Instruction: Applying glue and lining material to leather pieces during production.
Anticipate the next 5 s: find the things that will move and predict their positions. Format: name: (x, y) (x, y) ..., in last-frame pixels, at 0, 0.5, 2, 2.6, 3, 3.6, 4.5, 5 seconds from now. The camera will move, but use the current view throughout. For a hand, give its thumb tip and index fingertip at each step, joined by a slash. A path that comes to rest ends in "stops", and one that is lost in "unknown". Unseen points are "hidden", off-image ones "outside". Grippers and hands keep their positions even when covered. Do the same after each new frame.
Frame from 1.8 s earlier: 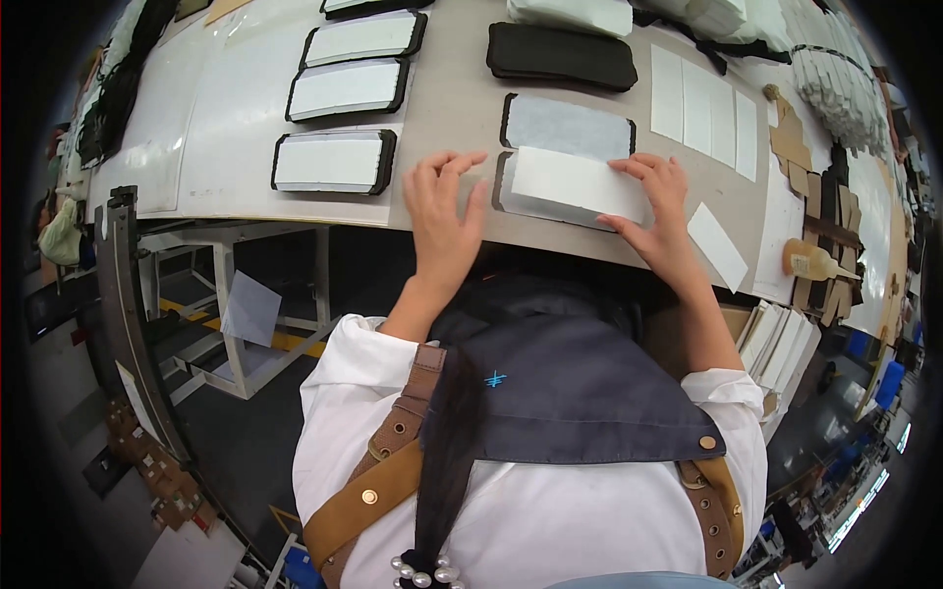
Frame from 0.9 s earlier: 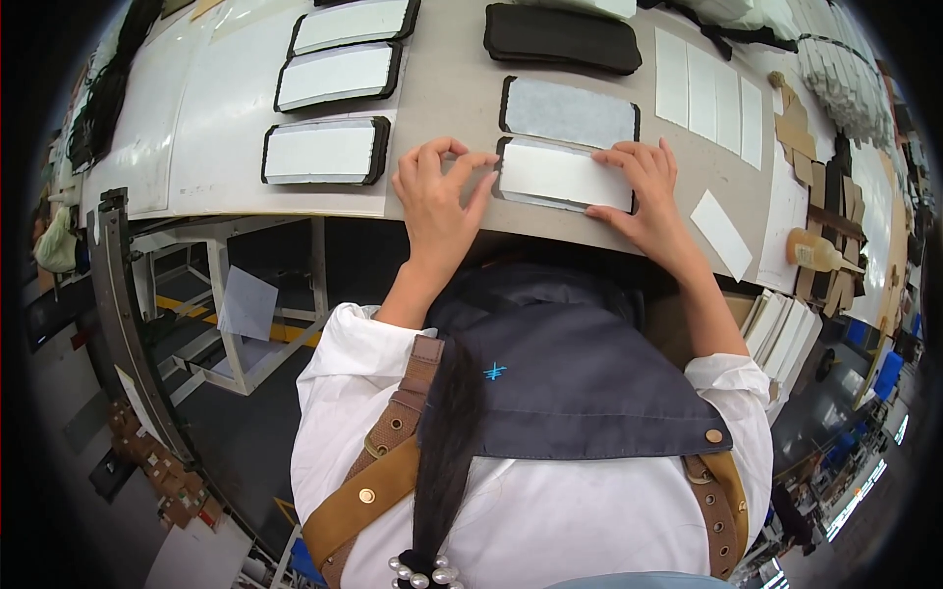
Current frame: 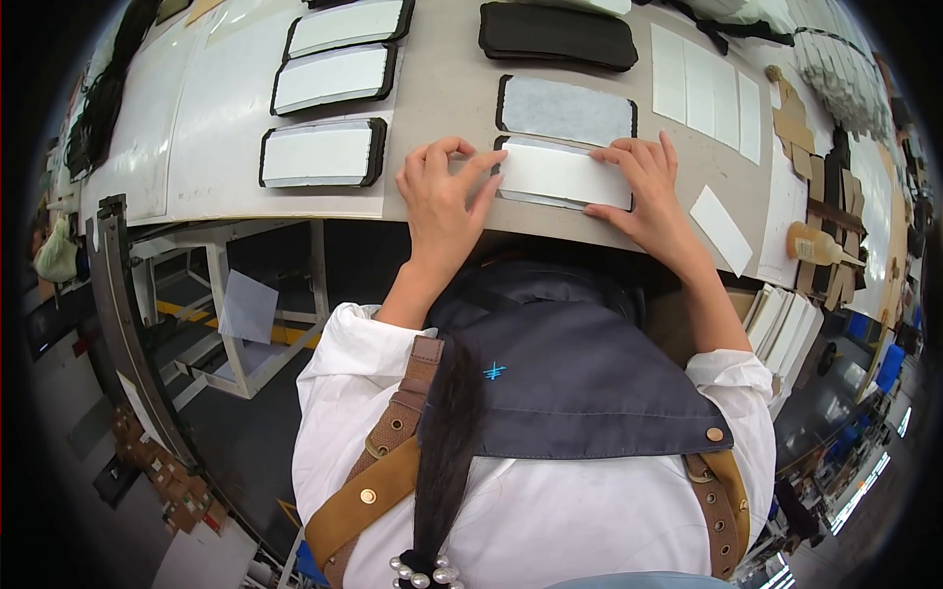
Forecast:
white rectangular strip: (722, 230) (722, 230) (722, 230) (722, 230) (717, 223) (595, 205) (573, 109) (561, 109)
left hand: (493, 180)/(502, 155) (494, 182)/(503, 163) (488, 183)/(497, 159) (533, 228)/(512, 148) (598, 254)/(616, 186) (575, 191)/(568, 188) (493, 120)/(501, 94) (491, 119)/(496, 94)
right hand: (594, 206)/(598, 154) (595, 209)/(605, 151) (625, 191)/(633, 151) (585, 245)/(633, 167) (715, 244)/(734, 216) (622, 220)/(623, 200) (582, 135)/(592, 88) (570, 135)/(576, 89)

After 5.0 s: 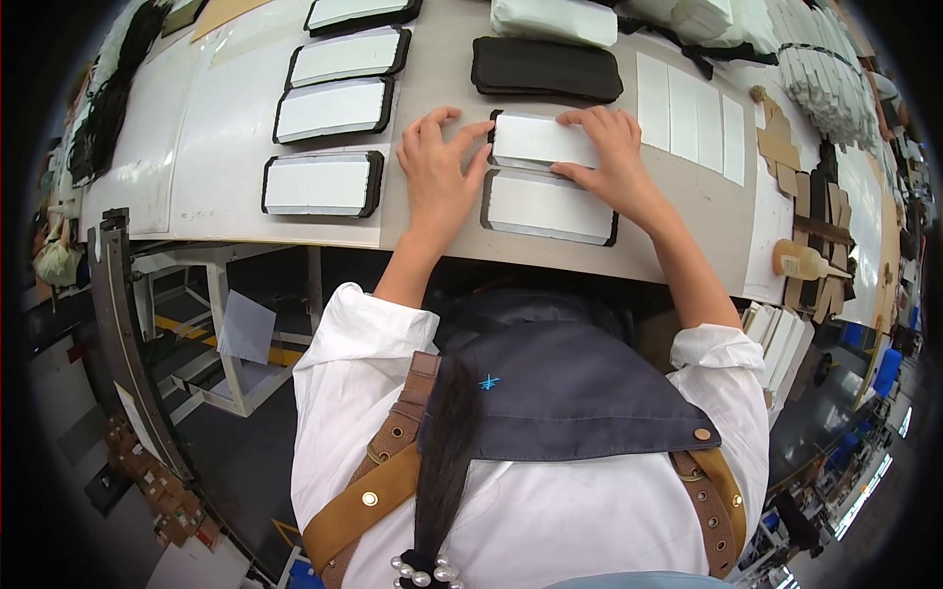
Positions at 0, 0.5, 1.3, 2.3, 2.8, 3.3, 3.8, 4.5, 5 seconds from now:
right hand: (558, 166)/(564, 121) (560, 167)/(564, 120) (528, 71)/(508, 39) (559, 167)/(562, 117) (562, 165)/(563, 118) (561, 167)/(563, 119) (561, 165)/(563, 119) (574, 155)/(584, 113) (601, 145)/(600, 131)

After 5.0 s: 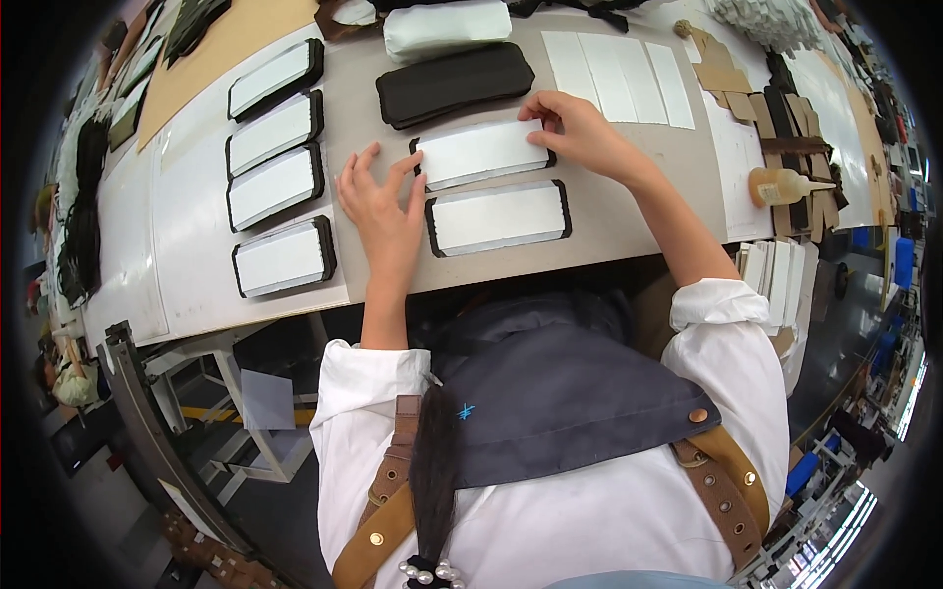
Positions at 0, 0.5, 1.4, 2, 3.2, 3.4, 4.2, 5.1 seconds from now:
white rectangular strip: (498, 216) (498, 216) (498, 216) (498, 216) (487, 210) (448, 217) (276, 263) (276, 263)
white rectangular strip: (483, 153) (482, 153) (483, 148) (483, 149) (484, 146) (486, 150) (274, 182) (268, 188)
black leather piece with gray lining: (498, 219) (498, 219) (498, 219) (498, 219) (488, 215) (449, 222) (278, 265) (278, 265)
black leather piece with gray lining: (483, 155) (483, 155) (483, 155) (483, 155) (485, 147) (487, 151) (277, 184) (269, 190)
left hand: (423, 179)/(419, 160) (420, 180)/(418, 159) (509, 207)/(514, 171) (489, 201)/(465, 151) (437, 194)/(419, 183) (386, 214)/(357, 184) (224, 266)/(211, 264) (431, 169)/(429, 149)
right hand: (533, 137)/(528, 123) (530, 135)/(526, 119) (532, 130)/(527, 111) (521, 193)/(518, 135) (526, 117)/(527, 107) (526, 116)/(526, 106) (301, 153)/(307, 139) (503, 92)/(503, 72)

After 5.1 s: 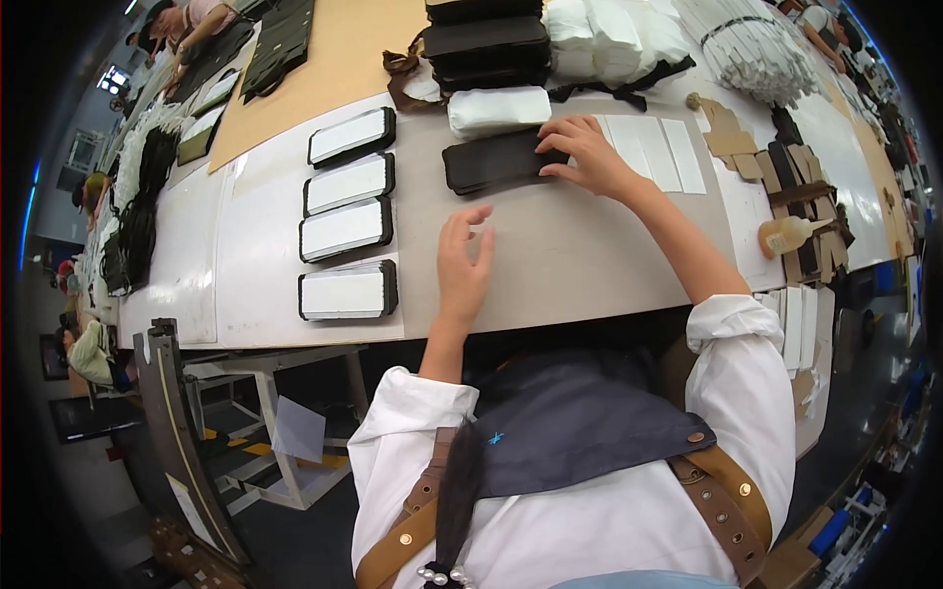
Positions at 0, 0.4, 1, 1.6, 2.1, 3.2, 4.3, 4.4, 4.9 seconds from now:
plain black leather piece: (505, 159) (504, 157) (509, 154) (520, 228) stops
plain black leather piece: hidden hidden hidden (507, 155) (502, 154) (526, 279) stops
amber glue squeeze bottle: (785, 236) (785, 236) (785, 236) (785, 236) (785, 236) (785, 236) (788, 236) (787, 226) (730, 189)
left hand: (488, 229)/(487, 212) (501, 237)/(505, 228) (483, 227)/(469, 206) (472, 234)/(436, 197) (470, 231)/(437, 199) (477, 303)/(509, 275) (500, 288)/(477, 239) (500, 290)/(478, 239) (497, 255)/(480, 221)
right hand: (548, 168)/(549, 150) (562, 162)/(563, 155) (563, 160)/(565, 163) (563, 164)/(566, 161) (559, 163)/(560, 163) (581, 300)/(580, 295) (791, 245)/(769, 210) (788, 238)/(771, 206) (730, 191)/(756, 170)

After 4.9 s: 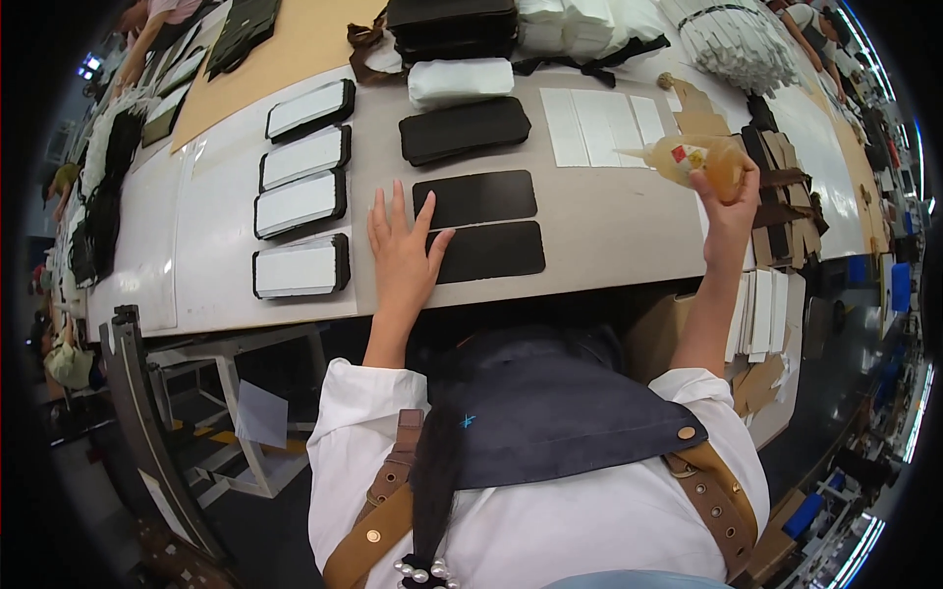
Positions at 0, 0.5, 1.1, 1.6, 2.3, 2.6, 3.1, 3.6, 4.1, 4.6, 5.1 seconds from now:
amber glue squeeze bottle: (695, 163) (614, 178) (608, 185) (608, 186) (574, 188) (543, 187) (484, 182) (484, 141) (480, 161) (613, 120) (605, 138)
left hand: (450, 230)/(433, 196) (446, 226)/(422, 190) (450, 228)/(423, 194) (450, 227)/(424, 193) (420, 223)/(409, 198) (407, 250)/(416, 225) (413, 248)/(420, 226) (406, 254)/(419, 228) (408, 250)/(419, 231) (415, 248)/(416, 231) (418, 249)/(412, 231)
right hand: (696, 168)/(725, 149) (610, 181)/(644, 159) (613, 181)/(638, 171) (614, 183)/(637, 172) (574, 189)/(606, 173) (539, 191)/(578, 169) (481, 191)/(522, 153) (496, 137)/(510, 97) (492, 159)/(501, 115) (644, 108)/(628, 93) (619, 127)/(628, 109)

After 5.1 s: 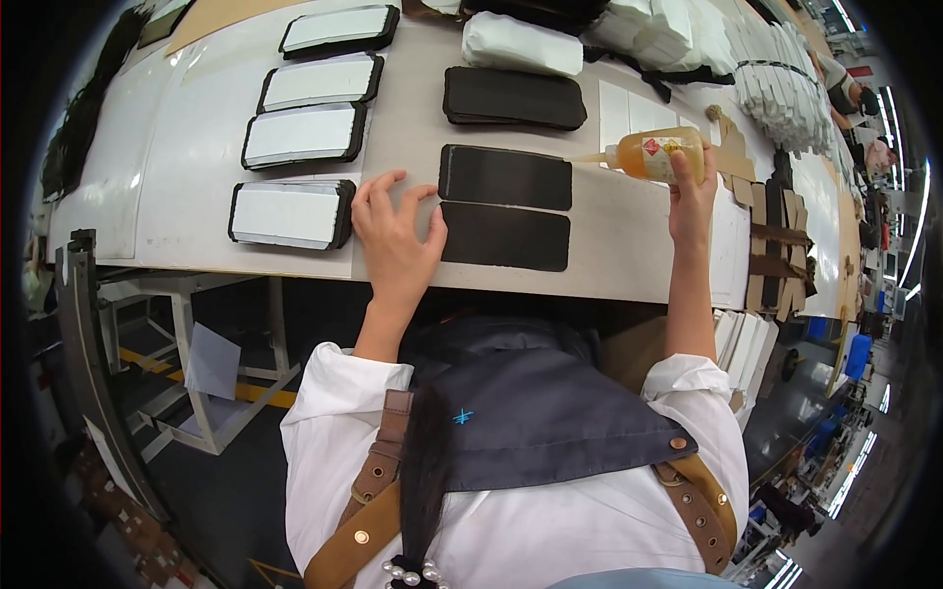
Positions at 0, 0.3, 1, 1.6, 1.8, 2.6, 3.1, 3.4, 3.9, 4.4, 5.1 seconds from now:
amber glue squeeze bottle: (659, 155) (658, 166) (658, 256) (623, 263) (598, 259) (668, 229) (647, 273) (628, 270) (569, 249) (570, 186) (554, 187)
left hand: (431, 213)/(430, 193) (433, 211)/(429, 193) (414, 210)/(416, 182) (401, 212)/(409, 191) (400, 211)/(409, 191) (400, 213)/(411, 195) (400, 213)/(412, 196) (398, 213)/(412, 197) (405, 211)/(418, 197) (401, 215)/(417, 200) (397, 221)/(417, 203)
right hand: (678, 150)/(685, 132) (673, 162)/(680, 142) (668, 264)/(687, 246) (618, 272)/(660, 252) (591, 271)/(637, 242) (702, 244)/(689, 211) (654, 284)/(678, 269) (632, 279)/(664, 259) (563, 264)/(612, 227) (582, 194)/(601, 132) (562, 195)/(577, 132)

